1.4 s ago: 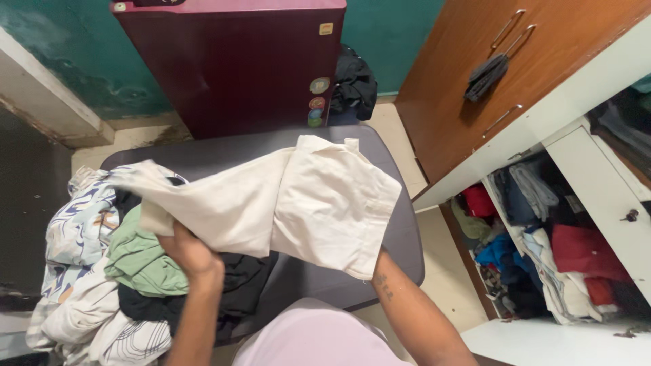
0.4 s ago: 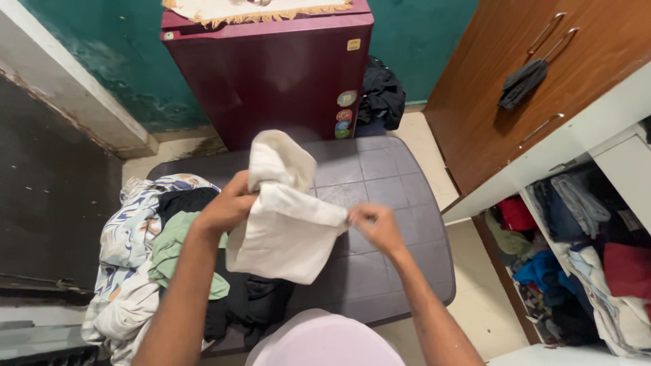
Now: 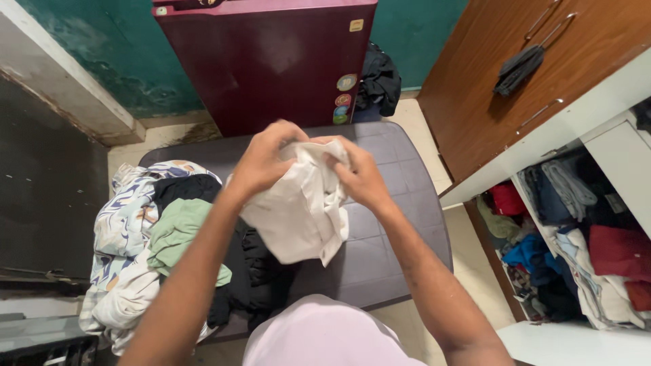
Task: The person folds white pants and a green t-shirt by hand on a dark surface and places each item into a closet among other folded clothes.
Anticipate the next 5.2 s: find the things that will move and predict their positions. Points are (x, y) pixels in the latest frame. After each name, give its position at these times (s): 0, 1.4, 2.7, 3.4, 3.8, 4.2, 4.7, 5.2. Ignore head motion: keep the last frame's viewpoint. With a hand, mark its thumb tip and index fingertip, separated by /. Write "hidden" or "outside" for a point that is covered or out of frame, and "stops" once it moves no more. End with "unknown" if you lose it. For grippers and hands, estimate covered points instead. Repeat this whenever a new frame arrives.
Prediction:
white pants: (302, 203) (276, 147) (342, 123) (319, 139) (323, 155) (342, 143) (343, 153) (326, 155)
left hand: (302, 164)/(299, 144) (142, 49)/(141, 53) (170, 21)/(154, 16) (329, 47)/(312, 34) (348, 42)/(330, 19) (278, 72)/(300, 46) (322, 114)/(273, 72) (249, 66)/(255, 42)
right hand: (326, 159)/(318, 146) (404, 182)/(399, 166) (515, 45)/(552, 32) outside (363, 4)/outside outside/(386, 8) (327, 25)/(351, 12) (367, 103)/(387, 40)

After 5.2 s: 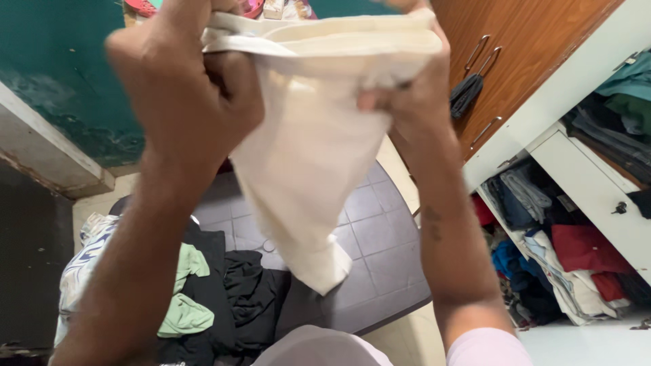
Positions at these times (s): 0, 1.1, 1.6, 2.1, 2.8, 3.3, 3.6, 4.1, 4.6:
white pants: (310, 142) (428, 199) (417, 173) (428, 251) (417, 247) (344, 174) (330, 168) (330, 185) (330, 185)
left hand: (226, 47)/(232, 21) (412, 95)/(388, 83) (461, 276)/(401, 120) (349, 234)/(306, 197) (352, 218)/(355, 197) (303, 145)/(305, 137) (296, 123)/(293, 118) (272, 130)/(263, 123) (315, 291)/(312, 299)
right hand: (351, 88)/(368, 25) (524, 137)/(568, 118) (441, 141)/(507, 135) (459, 214)/(499, 179) (460, 204)/(469, 188) (367, 128)/(365, 115) (341, 109)/(340, 105) (336, 131)/(341, 117) (380, 284)/(382, 288)

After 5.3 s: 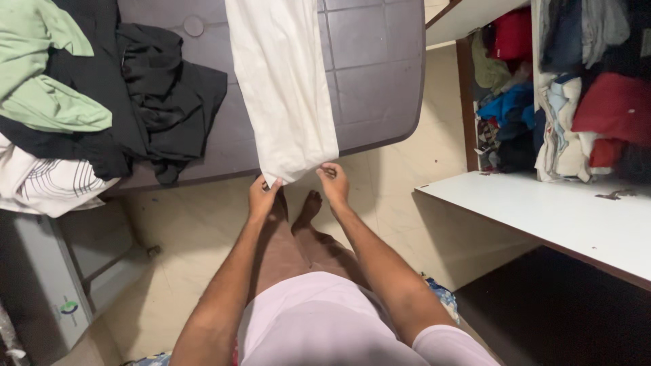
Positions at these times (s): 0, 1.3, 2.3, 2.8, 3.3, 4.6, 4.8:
white pants: (285, 81) (291, 90) (242, 118) (224, 135) (237, 95) (261, 86) (263, 100)
left hand: (282, 177)/(277, 170) (299, 195)/(289, 184) (252, 252)/(275, 231) (255, 261)/(266, 254) (242, 197)/(243, 186) (285, 202)/(292, 189) (278, 211)/(290, 200)
right hand: (318, 168)/(325, 163) (322, 180)/(331, 169) (330, 236)/(309, 220) (322, 243)/(308, 236) (311, 181)/(306, 168) (335, 195)/(313, 179) (339, 208)/(323, 197)

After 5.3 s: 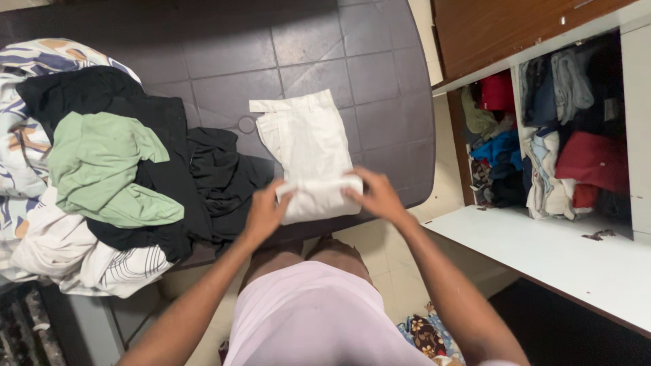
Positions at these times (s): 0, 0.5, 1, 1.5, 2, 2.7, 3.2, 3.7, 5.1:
white pants: (310, 158) (314, 148) (314, 143) (338, 160) (456, 251) (636, 305) outside outside hidden
left hand: (293, 193)/(288, 185) (284, 141)/(265, 130) (309, 165)/(309, 166) (342, 200)/(338, 179) (440, 256)/(449, 247) (615, 258)/(590, 221) outside unknown
right hand: (345, 193)/(346, 177) (337, 136)/(354, 116) (344, 163)/(352, 163) (379, 186)/(368, 165) (543, 310)/(522, 267) outside outside unknown

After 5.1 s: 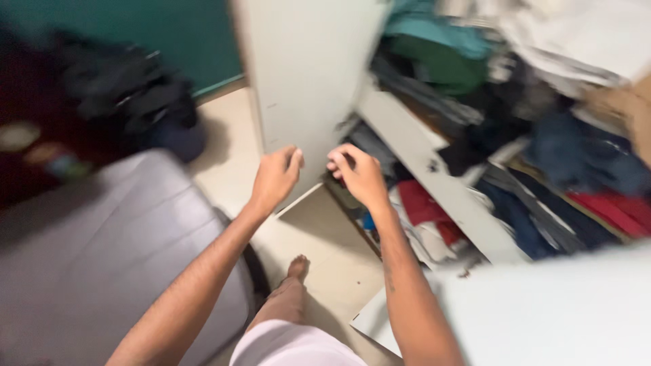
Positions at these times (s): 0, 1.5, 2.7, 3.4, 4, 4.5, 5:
green t-shirt: hidden outside outside outside outside (4, 310) (52, 263)
left hand: (299, 151)/(299, 162) outside outside outside outside (65, 295)/(65, 288) (91, 281)/(91, 272)
right hand: (337, 153)/(333, 156) (74, 353)/(76, 351) outside (68, 348)/(43, 343) outside (49, 220)/(64, 225) (49, 191)/(52, 196)

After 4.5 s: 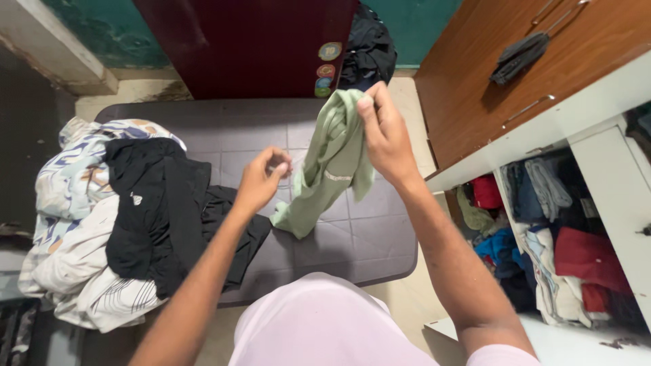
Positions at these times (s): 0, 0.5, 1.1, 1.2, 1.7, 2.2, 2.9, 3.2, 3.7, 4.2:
green t-shirt: (331, 163) (352, 140) (289, 138) (279, 133) (252, 131) (262, 137) (299, 260) (269, 222) (289, 201) (296, 198)
left hand: (287, 166)/(288, 161) (308, 165)/(312, 158) (155, 24)/(152, 30) (135, 23)/(134, 27) (108, 58)/(76, 35) (63, 81)/(78, 63) (68, 324)/(95, 301) (87, 160)/(87, 166) (203, 131)/(192, 136) (212, 139)/(198, 117)
right hand: (363, 100)/(362, 109) (419, 74)/(408, 80) (372, 137)/(383, 108) (375, 138)/(385, 107) (399, 109)/(420, 102) (413, 49)/(403, 41) (531, 212)/(523, 219) (421, 115)/(414, 116) (347, 110)/(349, 104) (342, 140)/(350, 123)

